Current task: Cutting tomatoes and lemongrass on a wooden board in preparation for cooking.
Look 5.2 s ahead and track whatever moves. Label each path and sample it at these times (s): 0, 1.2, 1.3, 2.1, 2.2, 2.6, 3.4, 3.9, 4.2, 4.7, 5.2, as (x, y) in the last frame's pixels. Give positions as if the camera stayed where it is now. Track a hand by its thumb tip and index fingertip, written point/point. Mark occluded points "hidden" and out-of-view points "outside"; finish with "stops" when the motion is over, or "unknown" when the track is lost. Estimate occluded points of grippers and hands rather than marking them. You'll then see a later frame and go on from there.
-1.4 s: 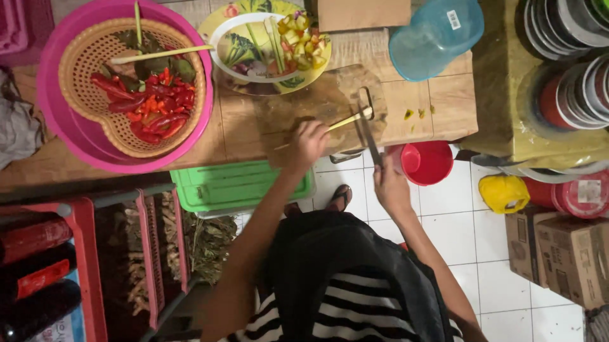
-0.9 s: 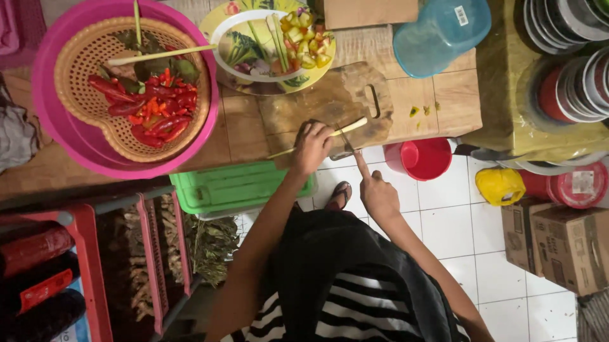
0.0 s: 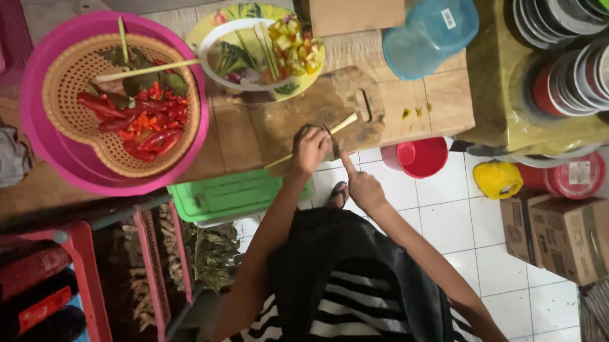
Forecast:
kitchen knife with white handle: (344, 157) (328, 164) (328, 161) (385, 174) (402, 180) (420, 190) (400, 178) (383, 169) (421, 188) (563, 131) (516, 134)
lemongrass stalk: (319, 139) (311, 131) (311, 130) (332, 113) (337, 112) (342, 111) (261, 48) stops
long pale lemongrass stalk: (148, 69) (148, 69) (148, 69) (148, 69) (148, 69) (148, 69) (148, 69) (157, 64) (281, 93) (429, 139) (440, 131)
left hand: (327, 136)/(328, 137) (302, 141)/(302, 140) (302, 141)/(302, 141) (332, 119)/(329, 111) (344, 123)/(332, 108) (345, 125)/(341, 111) (221, 57)/(220, 46) (149, 51)/(160, 58) (293, 96)/(291, 84) (425, 136)/(434, 134) (440, 130)/(442, 130)
right hand: (349, 182)/(343, 150) (345, 182)/(328, 155) (346, 182)/(328, 154) (381, 185)/(383, 154) (398, 190)/(401, 159) (417, 203)/(427, 177) (398, 195)/(409, 167) (390, 213)/(387, 192) (432, 226)/(418, 212) (526, 158)/(533, 155) (497, 150)/(507, 150)

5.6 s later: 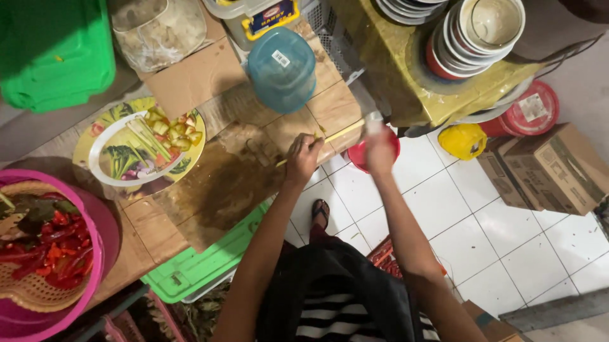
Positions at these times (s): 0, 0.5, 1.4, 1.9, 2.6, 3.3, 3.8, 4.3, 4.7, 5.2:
kitchen knife with white handle: (371, 109) (381, 96) (375, 103) (351, 113) (367, 109) (378, 125) (385, 137) (360, 173) (301, 199) (261, 217)
long pale lemongrass stalk: (328, 140) (330, 137) (328, 143) (351, 130) (350, 126) (368, 119) (329, 124) (236, 183) (219, 199) (219, 207)
left hand: (321, 141)/(323, 140) (323, 139)/(327, 137) (309, 150)/(306, 151) (323, 143)/(321, 144) (323, 143)/(321, 142) (328, 147)/(324, 149) (302, 176)/(300, 184) (209, 216)/(207, 213) (217, 206)/(213, 196) (230, 202)/(228, 198)
right hand: (378, 130)/(382, 130) (374, 128)/(380, 130) (369, 131)/(374, 132) (356, 141)/(368, 137) (357, 134)/(364, 134) (340, 155)/(345, 161) (385, 166)/(377, 168) (364, 195)/(364, 182) (308, 213)/(308, 202) (275, 236)/(262, 212)

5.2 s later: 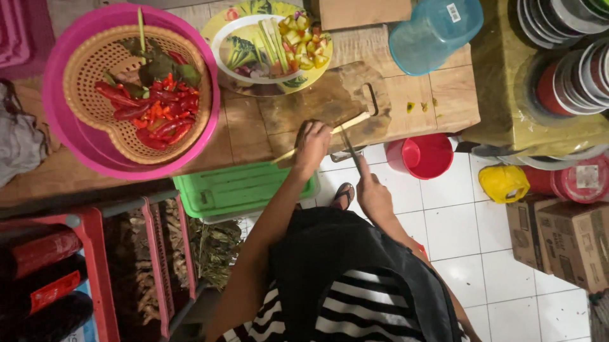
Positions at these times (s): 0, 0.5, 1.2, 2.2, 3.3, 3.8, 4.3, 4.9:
kitchen knife with white handle: (358, 161) (349, 151) (343, 143) (415, 170) (394, 173) (366, 158) (361, 155) (385, 161)
long pale lemongrass stalk: (325, 135) (322, 132) (325, 133) (351, 133) (349, 127) (346, 129) (351, 133) (358, 117)
left hand: (331, 137)/(333, 132) (334, 130)/(334, 128) (333, 135)/(333, 131) (364, 135)/(361, 125) (348, 133)/(349, 124) (341, 136)/(341, 134) (345, 140)/(345, 138) (352, 112)/(350, 104)
right hand: (362, 184)/(362, 158) (358, 179)/(352, 150) (358, 165)/(344, 136) (405, 180)/(421, 155) (392, 190)/(401, 162) (375, 181)/(367, 153) (376, 179)/(364, 153) (386, 172)/(389, 147)

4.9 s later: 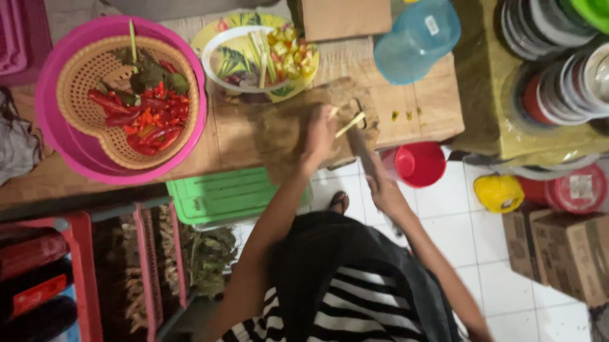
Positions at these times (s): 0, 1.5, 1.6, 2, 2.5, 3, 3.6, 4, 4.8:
kitchen knife with white handle: (367, 166) (361, 183) (336, 192) (426, 197) (468, 132) (482, 111) (473, 100) (496, 105) (447, 115)
long pale lemongrass stalk: (341, 123) (274, 56) stops
greenish lemongrass stalk: (132, 42) hidden hidden (367, 46) (421, 123) (427, 119) (426, 116) (427, 118) (434, 124)
left hand: (336, 118)/(334, 111) (109, 16)/(107, 6) (81, 1)/outside (265, 79)/(281, 70) (397, 121)/(396, 120) (402, 120)/(404, 121) (400, 120)/(402, 120) (400, 121)/(402, 121) (409, 122)/(409, 124)
right hand: (368, 177)/(371, 153) (368, 229)/(362, 216) (371, 232)/(368, 217) (438, 209)/(425, 202) (460, 145)/(471, 146) (461, 133)/(466, 137) (459, 127)/(464, 133) (478, 127)/(479, 131) (444, 134)/(448, 141)

